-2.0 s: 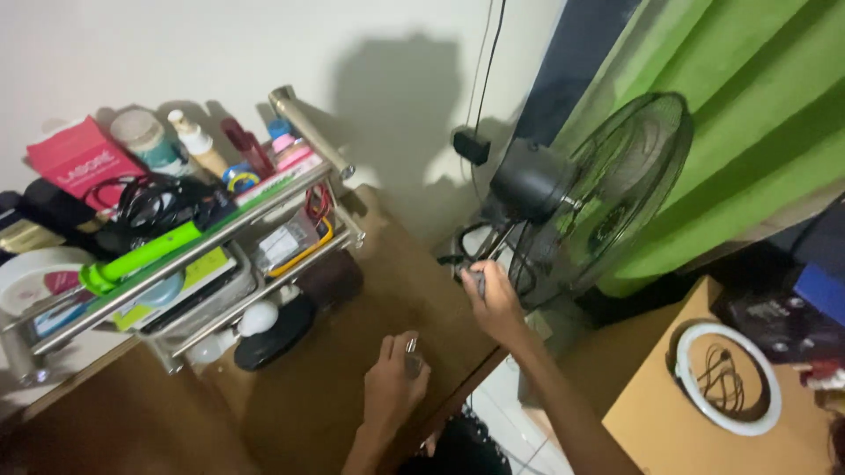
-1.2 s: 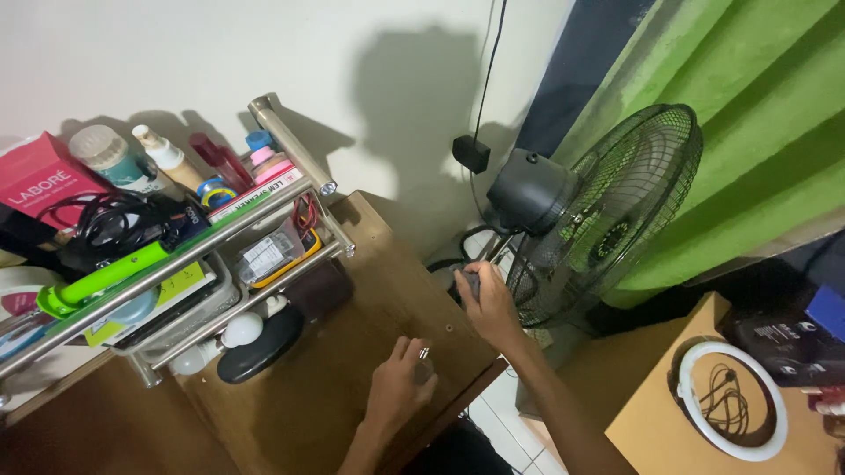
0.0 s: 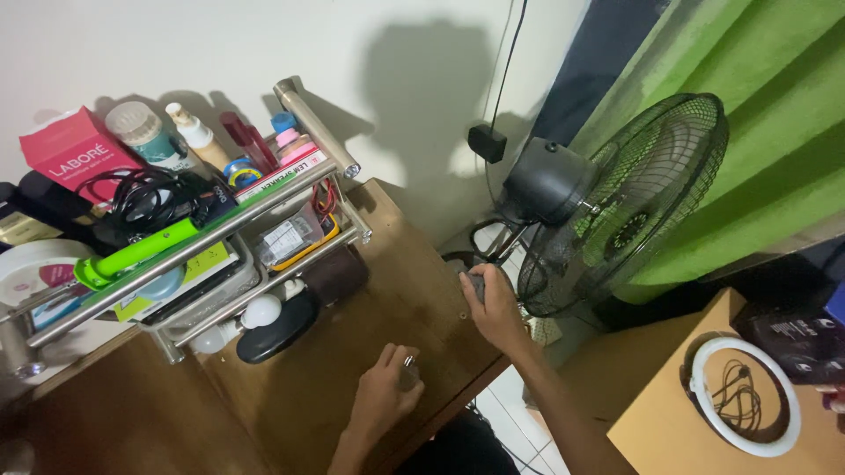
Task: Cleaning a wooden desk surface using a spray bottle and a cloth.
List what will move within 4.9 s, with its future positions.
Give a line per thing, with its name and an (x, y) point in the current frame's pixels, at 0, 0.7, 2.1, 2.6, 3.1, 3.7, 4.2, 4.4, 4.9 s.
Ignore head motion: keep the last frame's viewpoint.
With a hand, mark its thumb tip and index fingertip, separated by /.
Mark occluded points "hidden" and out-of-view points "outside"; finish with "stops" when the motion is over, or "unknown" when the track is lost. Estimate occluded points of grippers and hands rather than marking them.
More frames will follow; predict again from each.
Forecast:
small clear glass spray bottle: (409, 375) (421, 334) (378, 305) (366, 339) (367, 366) (373, 377) (351, 383) stops
small dark gray cloth: (477, 286) (496, 287) (473, 283) (422, 271) (417, 325) (416, 350) (391, 263) (389, 291) (390, 322)
left hand: (421, 384)/(415, 354) (434, 341)/(424, 312) (390, 308)/(374, 284) (379, 339)/(362, 311) (380, 365)/(361, 335) (390, 378)/(371, 348) (369, 378)/(345, 355) stops
right hand: (464, 282)/(472, 277) (484, 280)/(490, 276) (462, 276)/(470, 272) (419, 276)/(426, 267) (413, 328)/(423, 322) (412, 354)/(419, 341) (387, 265)/(399, 259) (388, 295)/(397, 285) (388, 325)/(395, 309)

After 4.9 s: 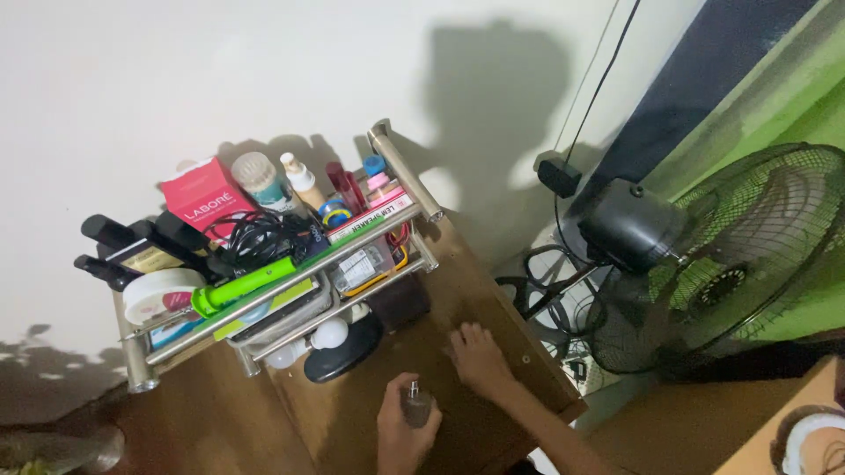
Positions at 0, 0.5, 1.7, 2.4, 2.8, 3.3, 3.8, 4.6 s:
small clear glass spray bottle: (416, 406) (393, 408) (411, 406) (414, 400) (416, 402) (423, 400) (438, 395) (468, 393)
small dark gray cloth: (450, 347) (447, 329) hidden (479, 336) (479, 339) (499, 307) (505, 298) (542, 376)
left hand: (433, 403)/(412, 377) (412, 402)/(390, 377) (429, 402)/(410, 376) (434, 400)/(415, 370) (435, 401)/(417, 372) (441, 400)/(423, 370) (457, 396)/(441, 365) (487, 394)/(472, 361)
right hand: (449, 350)/(456, 335) (447, 331)/(454, 318) (454, 374)/(456, 365) (482, 342)/(487, 323) (481, 341)/(488, 340) (493, 333)/(501, 312) (499, 323)/(508, 316) (540, 382)/(547, 377)

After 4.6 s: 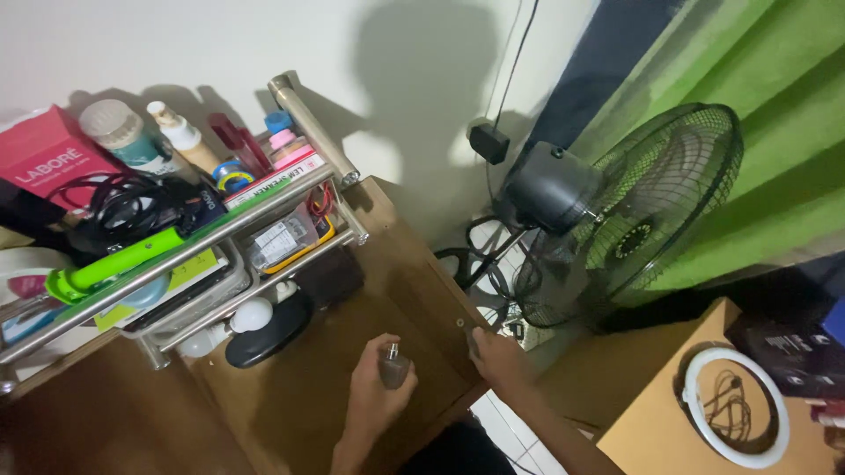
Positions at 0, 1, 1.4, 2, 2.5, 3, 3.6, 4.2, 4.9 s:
small clear glass spray bottle: (392, 368) (409, 370) (401, 371) (406, 373) (397, 384) (383, 383) (380, 384) (354, 401) (353, 405)
small dark gray cloth: (473, 343) (467, 348) (432, 312) hidden hidden (439, 349) (448, 326) (428, 353) (402, 386)
left hand: (412, 367)/(395, 336) (428, 371)/(413, 341) (421, 371)/(404, 341) (425, 371)/(408, 341) (415, 382)/(396, 353) (403, 380)/(384, 354) (398, 379)/(380, 353) (375, 395)/(352, 370) (373, 398)/(348, 375)
right hand: (471, 349)/(478, 343) (469, 351)/(475, 348) (433, 313)/(436, 305) (433, 357)/(439, 358) (425, 389)/(421, 384) (443, 360)/(451, 356) (447, 330)/(453, 321) (409, 315)/(413, 305) (404, 395)/(405, 381)

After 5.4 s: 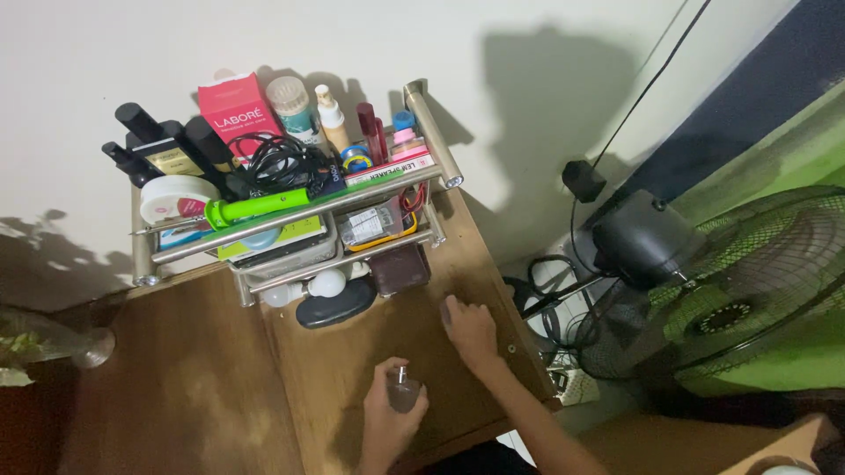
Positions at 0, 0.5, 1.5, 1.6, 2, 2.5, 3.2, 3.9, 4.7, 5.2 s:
small clear glass spray bottle: (403, 392) (405, 390) (415, 352) (426, 335) (437, 302) (430, 302) (445, 282) (470, 265) hidden hidden
small dark gray cloth: (446, 313) (468, 336) (477, 334) stops
left hand: (424, 389)/(404, 364) (426, 389)/(406, 361) (433, 353)/(409, 325) (440, 338)/(421, 306) (449, 305)/(431, 273) (440, 304)/(426, 278) (452, 285)/(440, 256) (480, 270)/(470, 238) (456, 220)/(468, 201) (454, 199)/(466, 181)
right hand: (446, 315)/(452, 300) (474, 338)/(476, 329) (478, 342)/(482, 323) (477, 340)/(486, 326) (476, 336)/(486, 320) (475, 339)/(484, 322) (479, 337)/(490, 324) (481, 336)/(491, 319) (479, 334)/(489, 324) (478, 328)/(489, 325)

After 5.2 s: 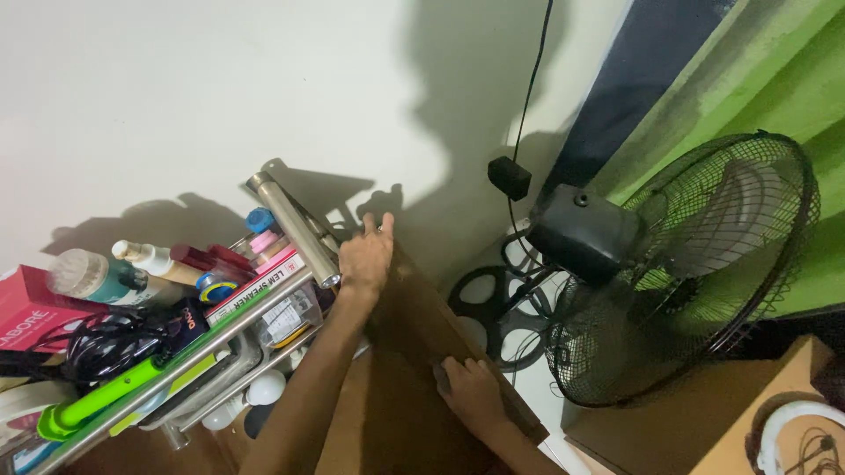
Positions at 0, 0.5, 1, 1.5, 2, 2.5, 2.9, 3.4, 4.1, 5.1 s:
small clear glass spray bottle: hidden hidden hidden hidden hidden hidden (400, 272) (391, 348) (366, 444) (368, 393)
small dark gray cloth: (442, 377) (439, 377) (437, 377) (451, 386) (422, 339) (411, 329) (416, 336) (409, 329) (399, 320) hidden
left hand: (375, 246)/(381, 224) (373, 246)/(378, 220) (380, 249)/(386, 220) (398, 271)/(390, 233) (377, 256)/(386, 234) (378, 259)/(391, 235) (414, 290)/(404, 248) (422, 362)/(380, 309) (388, 432)/(367, 417) (385, 395)/(354, 366)
right hand: (438, 377)/(449, 371) (440, 380)/(448, 367) (439, 376)/(449, 361) (452, 381)/(453, 357) (423, 338)/(432, 331) (416, 324)/(420, 310) (420, 332)/(428, 320) (423, 337)/(426, 314) (419, 318)/(415, 302) (366, 396)/(369, 349)

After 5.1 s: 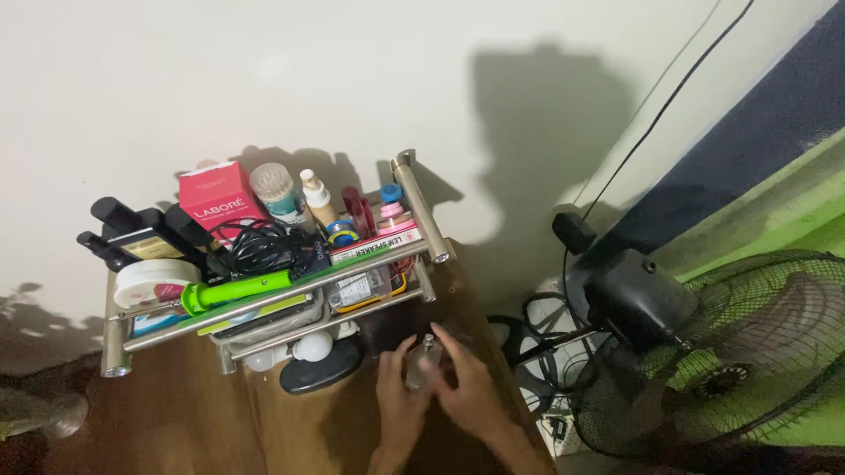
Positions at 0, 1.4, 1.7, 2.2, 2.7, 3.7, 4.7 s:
small clear glass spray bottle: (422, 364) (453, 376) (454, 374) (459, 364) (477, 297) (466, 287) (472, 265)
left hand: (430, 374)/(413, 339) (430, 343)/(445, 345) (441, 343)/(450, 344) (447, 337)/(458, 343) (407, 347)/(420, 351) (432, 355)/(439, 363) (432, 353)/(439, 360)
right hand: (426, 363)/(435, 325) (467, 352)/(439, 335) (463, 355)/(440, 338) (441, 372)/(448, 331) (466, 302)/(477, 268) (458, 290)/(468, 263) (469, 265)/(475, 238)

